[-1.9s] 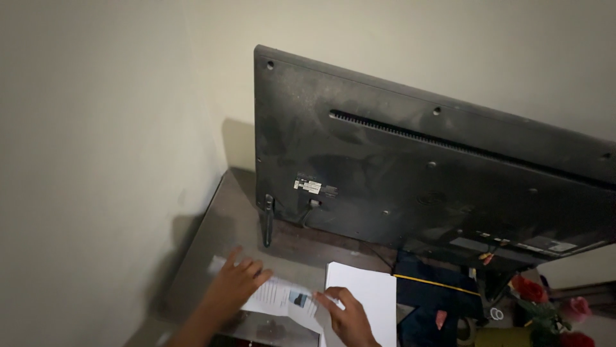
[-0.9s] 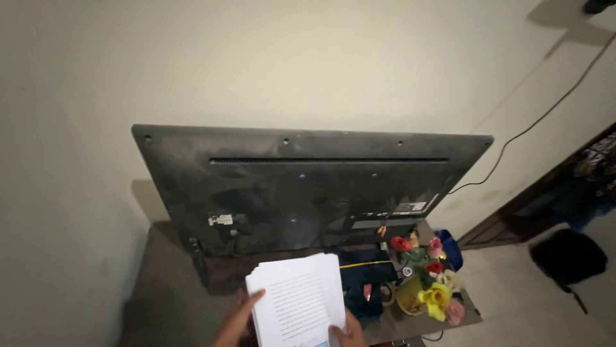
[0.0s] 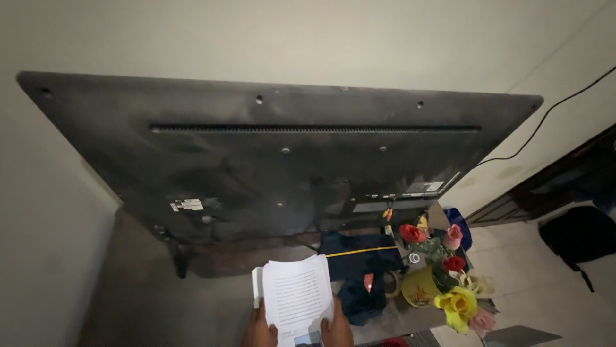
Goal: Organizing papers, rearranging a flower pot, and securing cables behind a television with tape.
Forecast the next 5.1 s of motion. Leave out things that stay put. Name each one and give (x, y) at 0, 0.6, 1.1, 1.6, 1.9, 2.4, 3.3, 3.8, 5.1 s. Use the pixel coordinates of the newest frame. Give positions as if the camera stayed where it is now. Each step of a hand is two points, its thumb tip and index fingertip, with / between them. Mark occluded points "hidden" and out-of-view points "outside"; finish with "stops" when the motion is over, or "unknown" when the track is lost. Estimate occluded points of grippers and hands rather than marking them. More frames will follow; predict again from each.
stack of printed white papers: (296, 305) (291, 307) (286, 305) (278, 308) (269, 295) (272, 310) (189, 322) (138, 334) (136, 325)
left hand: (273, 327)/(261, 298) (279, 325)/(251, 318) (275, 329)/(247, 319) (256, 323)/(251, 314) (241, 309)/(235, 298) (238, 316)/(236, 308) (158, 334)/(132, 327) (109, 338)/(83, 330) (121, 311)/(93, 298)
right hand: (326, 321)/(332, 291) (319, 308)/(323, 301) (314, 308)/(320, 297) (319, 318)/(317, 298) (311, 304)/(318, 280) (300, 311)/(311, 296) (224, 322)/(235, 296) (174, 325)/(183, 301) (168, 302)/(187, 271)

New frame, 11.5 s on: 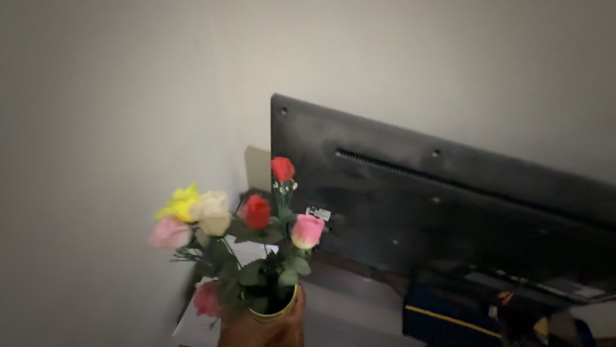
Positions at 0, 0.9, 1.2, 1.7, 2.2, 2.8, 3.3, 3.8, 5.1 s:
yellow pot of artificial roses: (262, 270) (303, 270) (291, 263) (241, 219) (247, 184) (250, 172) (255, 174) (254, 177) hidden
navy side cap with yellow piping: (452, 320) (452, 320) (452, 320) hidden hidden hidden hidden hidden (480, 332)
left hand: (286, 346)/(269, 305) (318, 306)/(307, 280) (303, 299)/(294, 272) (260, 252)/(245, 222) (262, 213)/(253, 192) (257, 199)/(253, 181) (258, 198)/(254, 178) (258, 204)/(255, 185) (427, 346)/(432, 331)
right hand: (278, 296)/(281, 278) (292, 294)/(328, 275) (283, 285)/(310, 264) (231, 242)/(255, 216) (241, 209)/(264, 186) (246, 205)/(271, 185) (248, 204)/(272, 187) (249, 203)/(263, 190) outside/(471, 346)

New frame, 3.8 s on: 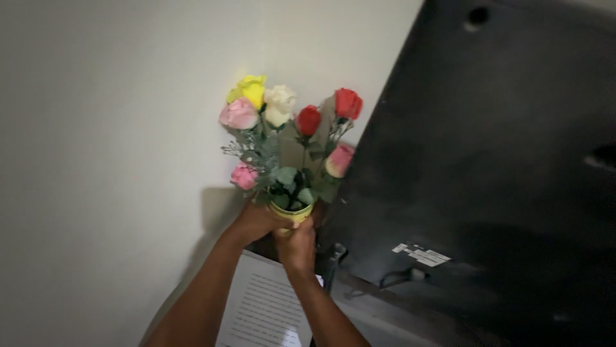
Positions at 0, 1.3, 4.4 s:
left hand: (293, 226)/(289, 197) outside outside
right hand: (280, 222)/(300, 205) outside unknown

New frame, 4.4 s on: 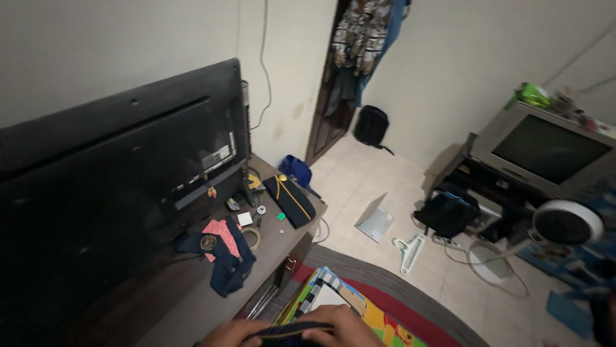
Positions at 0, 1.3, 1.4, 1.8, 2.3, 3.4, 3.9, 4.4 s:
navy side cap with yellow piping: (292, 334) (359, 168) (350, 165) (312, 175) (296, 190) stops
left hand: (266, 335)/(280, 318) (355, 174)/(340, 173) (346, 176)/(330, 176) (311, 178)/(295, 177) (294, 186)/(282, 187) (293, 174)/(283, 175) (300, 187)/(286, 191) (296, 192)/(280, 192)
right hand: (306, 338)/(299, 325) (373, 159)/(371, 153) (365, 159)/(363, 155) (327, 170)/(323, 163) (306, 182)/(304, 179) (298, 187)/(295, 187) (303, 192)/(294, 186) (302, 183)/(295, 175)

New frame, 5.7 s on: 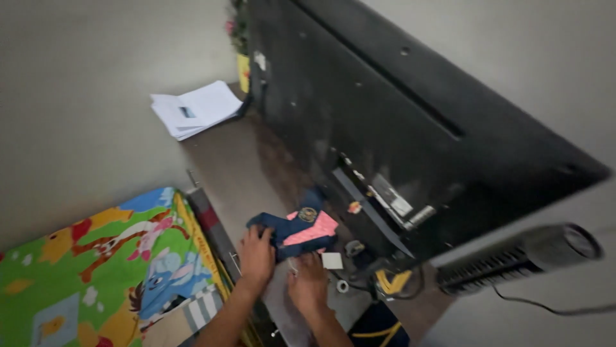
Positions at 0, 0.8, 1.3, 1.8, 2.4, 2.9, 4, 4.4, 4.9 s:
navy necktie with gold emblem: (287, 232) (288, 215) (349, 161) (422, 314) outside outside outside outside outside
left hand: (271, 249)/(272, 229) (259, 221)/(262, 207) (348, 156)/(336, 128) outside/(573, 209) outside outside outside outside outside
right hand: (292, 274)/(295, 259) (293, 228)/(293, 226) (392, 153)/(388, 142) outside unknown

